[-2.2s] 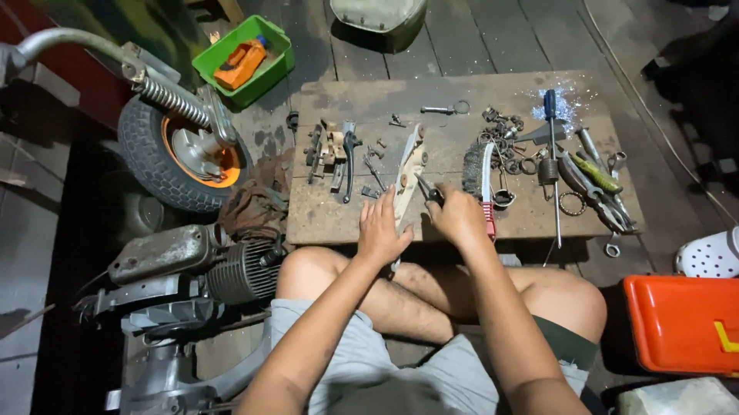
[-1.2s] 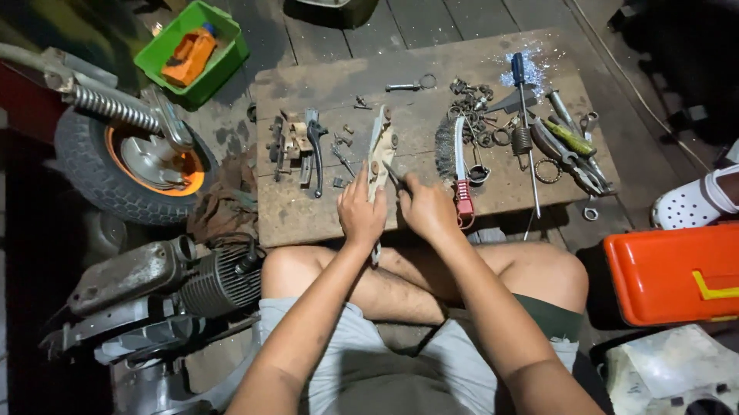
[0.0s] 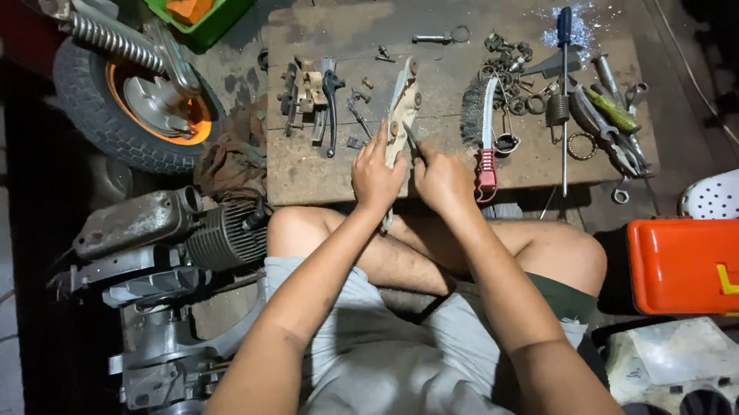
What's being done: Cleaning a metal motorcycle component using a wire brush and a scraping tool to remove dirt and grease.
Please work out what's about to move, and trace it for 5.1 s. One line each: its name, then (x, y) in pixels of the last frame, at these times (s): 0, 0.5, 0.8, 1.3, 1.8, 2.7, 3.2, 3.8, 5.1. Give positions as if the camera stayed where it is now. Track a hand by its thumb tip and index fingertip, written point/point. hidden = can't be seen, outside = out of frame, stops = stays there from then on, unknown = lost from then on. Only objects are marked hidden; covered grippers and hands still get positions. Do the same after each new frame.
black-handled scraping tool: (416, 149) (412, 150) (410, 148) (415, 142) (407, 126) (408, 115) (413, 116) (439, 91) (414, 104)
left hand: (399, 157)/(386, 122) (397, 159)/(385, 123) (397, 159)/(386, 122) (405, 157)/(387, 118) (394, 151)/(374, 118) (388, 149)/(379, 115) (401, 146)/(379, 117) (406, 149)/(386, 111) (389, 144)/(387, 108)
right hand: (417, 164)/(421, 151) (414, 167)/(418, 157) (410, 168)/(412, 150) (415, 157)/(418, 141) (407, 135)/(412, 119) (407, 123)/(416, 119) (416, 122)/(423, 117) (445, 99)/(445, 90) (423, 125)/(427, 107)

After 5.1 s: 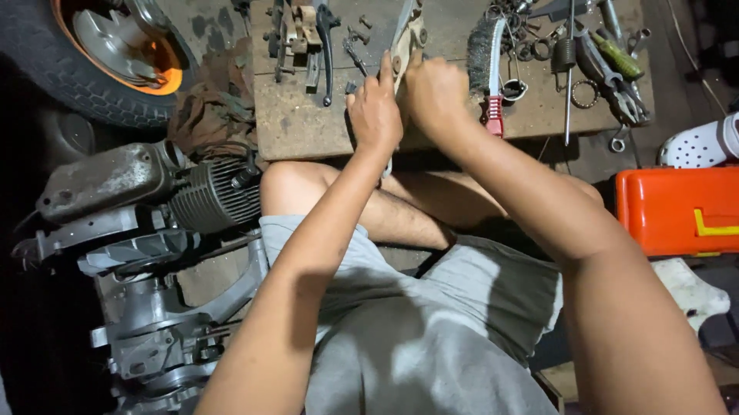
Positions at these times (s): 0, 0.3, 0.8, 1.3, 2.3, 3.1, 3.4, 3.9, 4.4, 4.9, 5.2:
black-handled scraping tool: (413, 48) (416, 59) (420, 75) (437, 84) (421, 111) (412, 111) (412, 97) (405, 119) (408, 127) stops
left hand: (385, 94)/(384, 52) (387, 92)/(387, 51) (404, 96)/(387, 51) (400, 96)/(383, 49) (394, 118)/(390, 58) (384, 102)/(381, 70) stops
right hand: (423, 73)/(427, 52) (419, 62)/(426, 61) (417, 102)/(429, 74) (443, 98)/(441, 78) (431, 127)/(430, 109) (422, 136)/(422, 114) (422, 114)/(428, 108) (413, 135)/(416, 118) (418, 147)/(417, 126) stops

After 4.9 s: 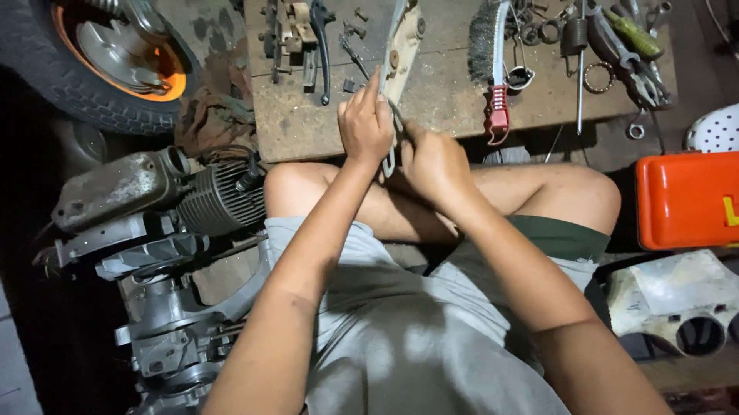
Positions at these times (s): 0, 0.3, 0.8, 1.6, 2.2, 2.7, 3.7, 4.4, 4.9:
black-handled scraping tool: (402, 123) (405, 120) (404, 104) (397, 120) (399, 117) (401, 112) (399, 114) (406, 108) (397, 115)
right hand: (412, 146)/(411, 126) (415, 140)/(415, 123) (409, 128)/(413, 108) (401, 143)/(411, 129) (405, 145)/(414, 127) (406, 138)/(414, 114) (405, 138)/(411, 128) (417, 131)/(418, 109) (406, 145)/(413, 123)

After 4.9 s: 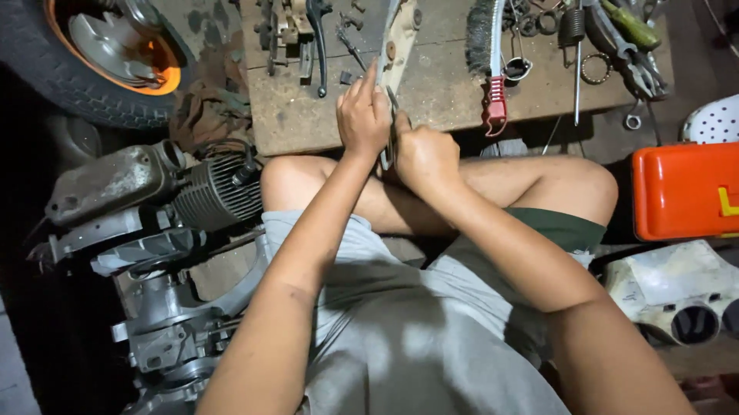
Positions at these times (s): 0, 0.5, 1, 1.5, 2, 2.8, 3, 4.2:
black-handled scraping tool: (395, 108) (403, 106) (426, 85) (410, 80) (410, 82) (420, 88) (428, 103) (398, 106)
right hand: (403, 138)/(411, 116) (408, 128)/(414, 112) (436, 95)/(436, 72) (425, 70)/(425, 65) (426, 72)/(425, 65) (430, 90)/(435, 72) (435, 122)/(434, 86) (405, 133)/(412, 121)

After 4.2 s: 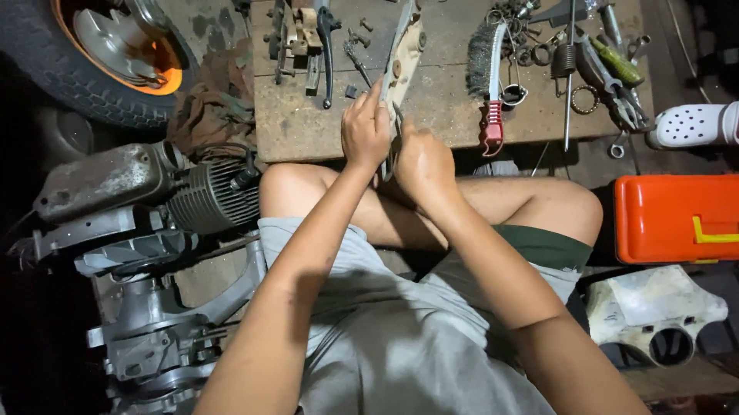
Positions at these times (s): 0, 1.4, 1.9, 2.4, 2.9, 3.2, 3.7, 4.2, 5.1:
black-handled scraping tool: (400, 119) (433, 74) (434, 73) (461, 79) (416, 114) stops
red-handled wire brush: (493, 80) (493, 80) (493, 80) (493, 80) (498, 81) (497, 79) (471, 86) (446, 94) (445, 88)
left hand: (380, 107)/(382, 76) (379, 105)/(381, 74) (379, 103)/(380, 72) (378, 104)/(378, 74) (377, 102)/(376, 75) (376, 101)/(376, 74) (380, 102)/(377, 74) (387, 99)/(382, 76) (390, 94)/(386, 70)
right hand: (406, 145)/(412, 134) (447, 84)/(440, 64) (446, 79)/(438, 58) (467, 93)/(470, 72) (479, 124)/(497, 110) (491, 110)/(511, 101) (466, 134)/(468, 105) (447, 124)/(450, 98) (448, 121)/(454, 96)

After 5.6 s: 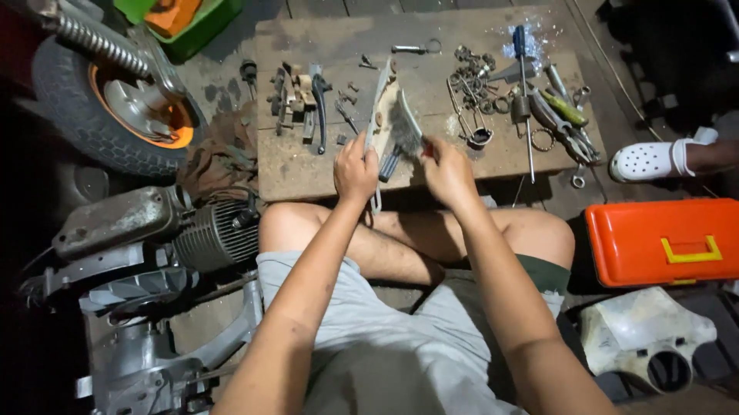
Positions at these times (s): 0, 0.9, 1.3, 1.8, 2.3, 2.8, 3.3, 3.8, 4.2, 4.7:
black-handled scraping tool: (391, 161) (391, 161) (408, 134) (411, 144) (421, 145) (440, 142) (460, 150) (478, 144) (424, 153) (430, 147)
red-handled wire brush: (411, 129) (455, 121) (463, 125) stops
right hand: (423, 162)/(427, 144) (441, 153)/(448, 132) (380, 158)/(384, 148) (395, 173)/(401, 156) (413, 167)/(410, 162) (429, 161)/(431, 144) (428, 151)/(437, 144) (438, 144)/(445, 131) (395, 160)/(405, 147) (413, 148)/(415, 143)

